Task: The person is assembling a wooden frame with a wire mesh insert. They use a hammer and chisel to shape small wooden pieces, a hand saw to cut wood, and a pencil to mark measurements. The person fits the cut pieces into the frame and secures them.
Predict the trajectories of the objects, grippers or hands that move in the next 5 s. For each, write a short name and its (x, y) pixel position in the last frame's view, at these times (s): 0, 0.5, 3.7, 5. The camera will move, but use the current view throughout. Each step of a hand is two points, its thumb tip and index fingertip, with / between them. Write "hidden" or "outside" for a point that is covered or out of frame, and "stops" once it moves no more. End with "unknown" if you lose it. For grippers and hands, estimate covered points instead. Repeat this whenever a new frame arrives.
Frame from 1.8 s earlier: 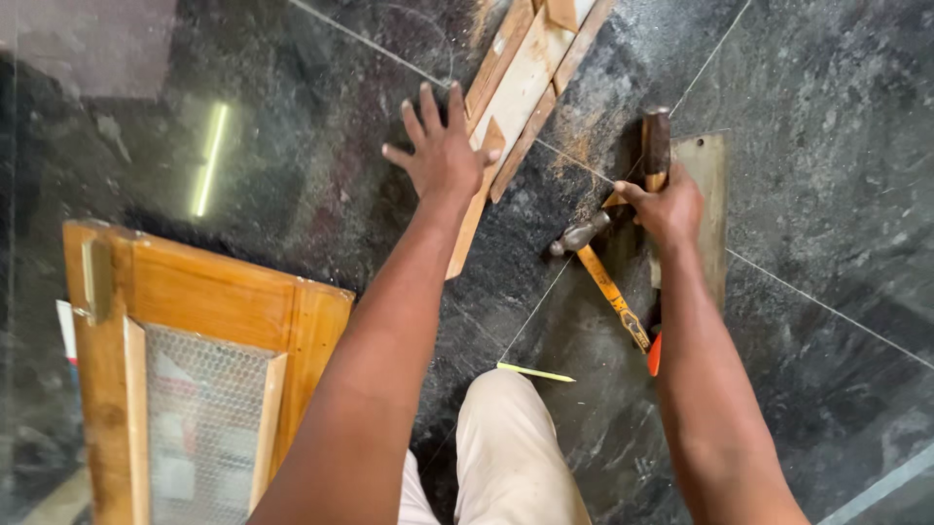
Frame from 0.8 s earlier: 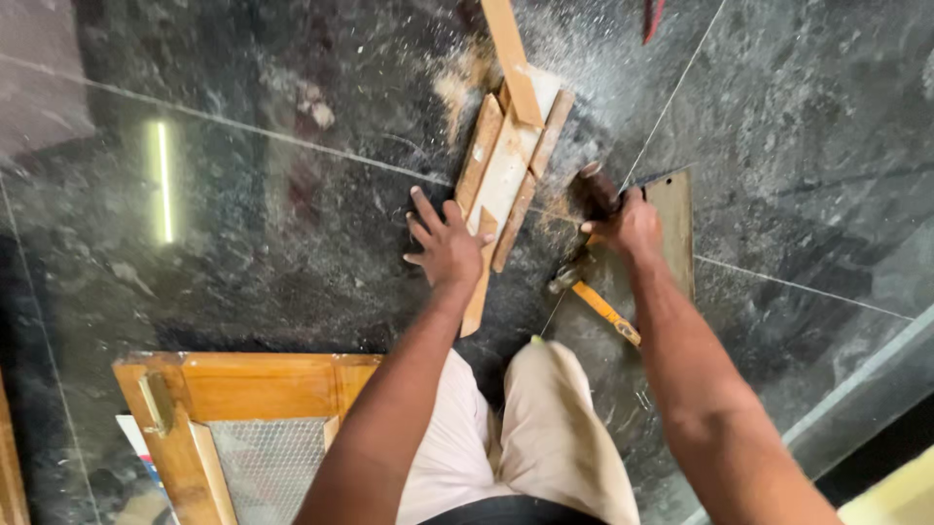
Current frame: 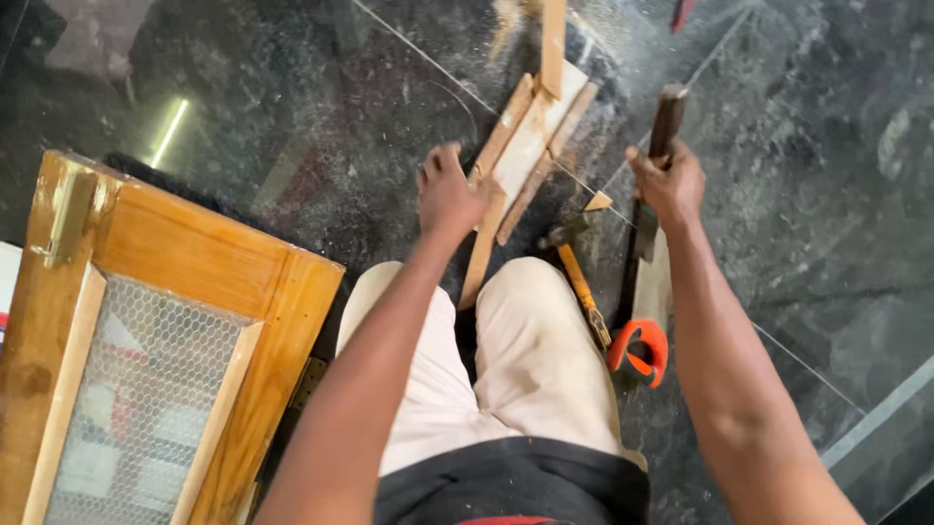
wooden-handled chisel: (657, 168) (550, 152) (534, 186) (548, 177)
ball-peen hammer with orange handle: (579, 283) (579, 283) (686, 252) (644, 288)
short mitered wooden strip: (480, 251) (480, 251) (520, 292) (520, 292)
left hand: (502, 171)/(455, 133) (603, 186)/(579, 129) (555, 192)/(539, 190) (572, 167)/(561, 162)
right hand: (629, 152)/(652, 161) (499, 254)/(496, 217) (682, 280)/(674, 297) (627, 311)/(636, 330)

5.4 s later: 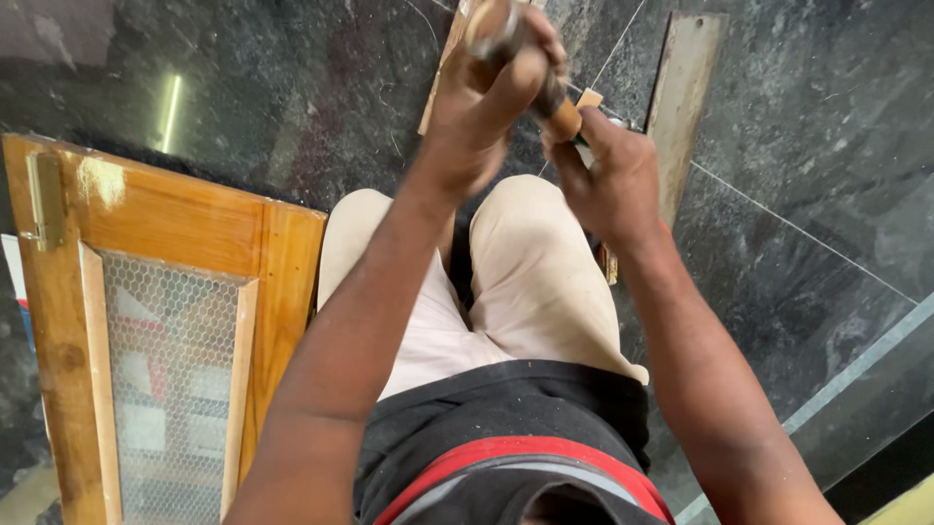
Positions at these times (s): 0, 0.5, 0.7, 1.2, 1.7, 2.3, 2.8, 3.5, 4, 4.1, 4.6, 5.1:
wooden-handled chisel: (552, 109) (562, 134) (589, 114) (622, 101) (647, 85) (576, 87) (521, 67) (484, 71) (484, 85) (494, 88) (602, 46) (525, 64)
short mitered wooden strip: (447, 241) (446, 172) (450, 216) (438, 223) (393, 145) (360, 157) (385, 150) (377, 153) (394, 101) (387, 99) (405, 181) (401, 179)
left hand: (528, 85)/(522, 64) (452, 194)/(442, 184) (442, 181)/(426, 180) (440, 178)/(397, 171) (346, 145)/(341, 143) (317, 142)/(321, 150) (344, 153)/(341, 157) (434, 152)/(400, 141) (392, 89)/(402, 66) (390, 88)/(394, 83) (425, 157)/(420, 152) (409, 162)/(408, 160)
right hand: (553, 156)/(572, 136) (538, 157)/(541, 150) (541, 148)/(553, 137) (555, 134)/(557, 116) (588, 110)/(589, 93) (517, 120)/(525, 87) (480, 101)/(484, 85) (460, 103)/(463, 105) (453, 111)/(450, 98) (456, 108)/(453, 92) (537, 80)/(548, 55) (480, 100)/(478, 91)

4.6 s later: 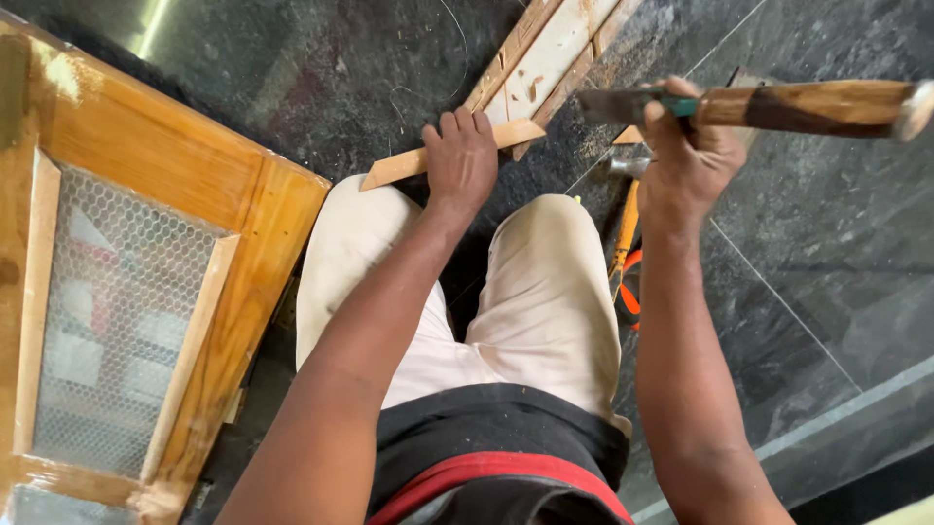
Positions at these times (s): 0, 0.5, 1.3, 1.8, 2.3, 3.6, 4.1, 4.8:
wooden-handled chisel: (736, 106) (651, 94) (535, 29) (539, 18) (510, 36) (514, 45) (525, 45) (523, 41)
short mitered wooden strip: (452, 153) (446, 148) (427, 164) (427, 164) (404, 185) (393, 190) (394, 185) (404, 176)
left hand: (478, 132)/(475, 125) (457, 130)/(457, 129) (505, 107)/(473, 56) (570, 33)/(561, 28) (555, 32)/(553, 32) (543, 44)/(543, 58) (558, 42)/(550, 63) (559, 38)/(546, 59)
right hand: (652, 112)/(672, 90) (584, 109)/(587, 100) (514, 70)/(515, 65) (526, 121)/(523, 118) (495, 167)/(491, 149) (497, 163)/(488, 139) (498, 163)/(489, 136) (494, 167)/(496, 146)

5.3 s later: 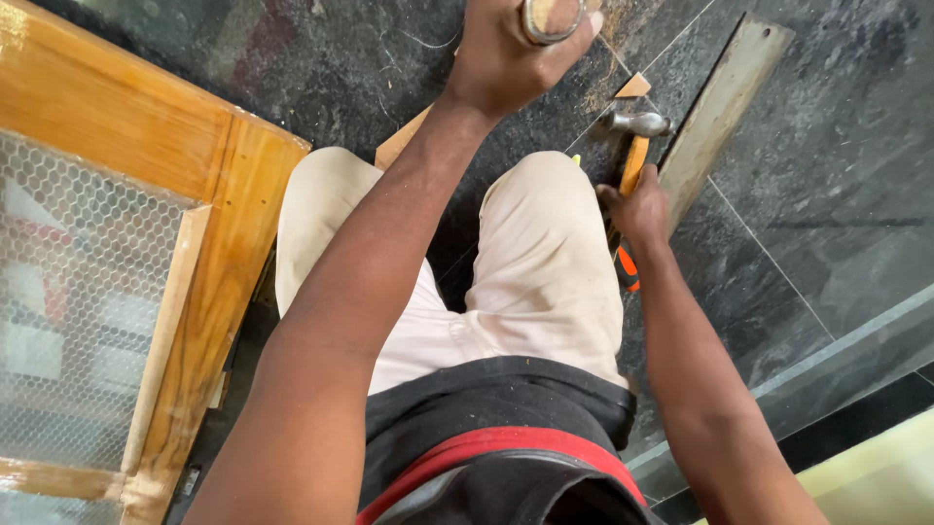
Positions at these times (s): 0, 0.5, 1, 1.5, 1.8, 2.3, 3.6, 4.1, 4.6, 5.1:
wooden-handled chisel: (550, 19) (550, 24) (561, 32) (565, 46) (578, 47) (566, 58) (562, 154) (685, 206) (631, 168) hidden
ball-peen hammer with orange handle: (629, 178) (909, 166) outside outside (663, 198) (661, 177) (629, 252) (628, 277) (628, 277) hidden
short mitered wooden strip: (412, 133) (412, 133) (412, 133) (412, 133) (412, 133) (412, 133) (412, 133) (498, 208) (377, 215) (256, 493)
left hand: (591, 21)/(567, 37) (601, 27)/(579, 31) (600, 49)/(577, 42) (602, 53)/(582, 53) (619, 79)/(594, 79) (606, 86)/(594, 79) (650, 162)/(619, 159) (500, 198)/(504, 185) (368, 258)/(360, 244) outside/(248, 519)
right hand: (608, 187)/(640, 178) (750, 171)/(779, 154) (701, 226)/(727, 218) (763, 215)/(788, 211) (653, 256)/(658, 211) (647, 240)/(667, 209) (619, 256)/(637, 245) (663, 216)/(680, 213) (609, 170)/(639, 142) (272, 473)/(242, 452)

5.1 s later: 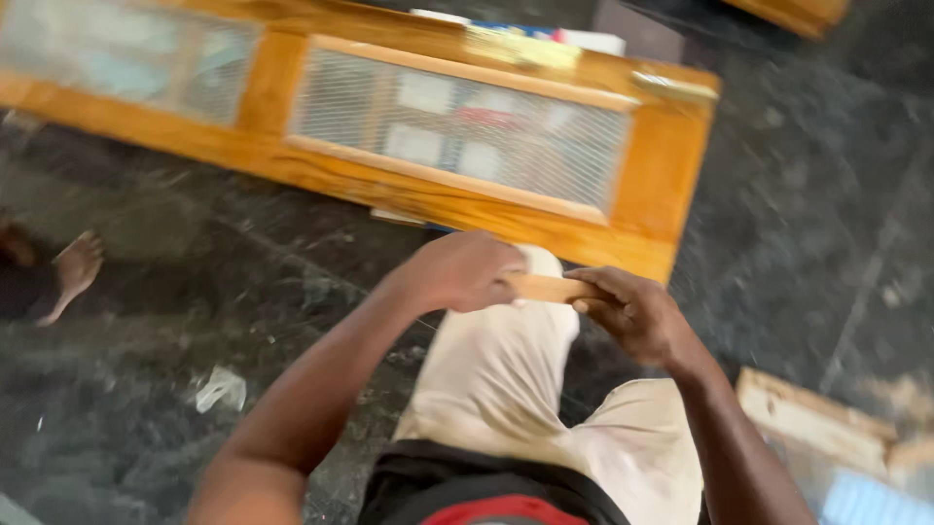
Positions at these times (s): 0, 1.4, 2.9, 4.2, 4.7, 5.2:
short mitered wooden strip: (546, 289) (376, 33) (403, 65) hidden hidden (417, 79)
left hand: (519, 305)/(517, 282) (379, 51)/(365, 26) (409, 93)/(397, 83) unknown
right hand: (578, 306)/(577, 274) (480, 129)/(471, 98) (505, 161)/(498, 137) (517, 165)/(511, 142) stops

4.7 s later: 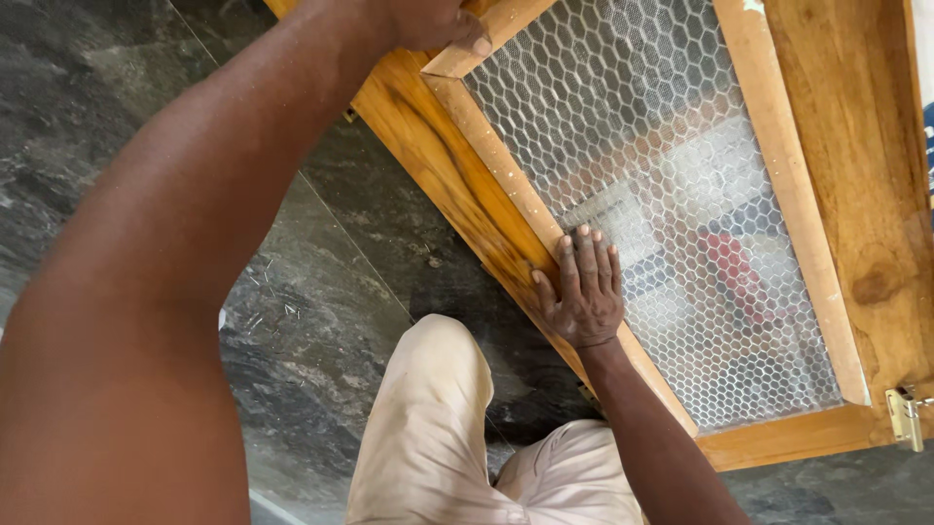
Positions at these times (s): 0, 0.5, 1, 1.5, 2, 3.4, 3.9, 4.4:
short mitered wooden strip: hidden (515, 11) (525, 7) outside outside outside stops
right hand: (535, 268)/(561, 234) (532, 268)/(558, 235) (530, 274)/(557, 239) (526, 264)/(555, 230) (510, 240)/(539, 201) (655, 317)/(729, 281) outside outside

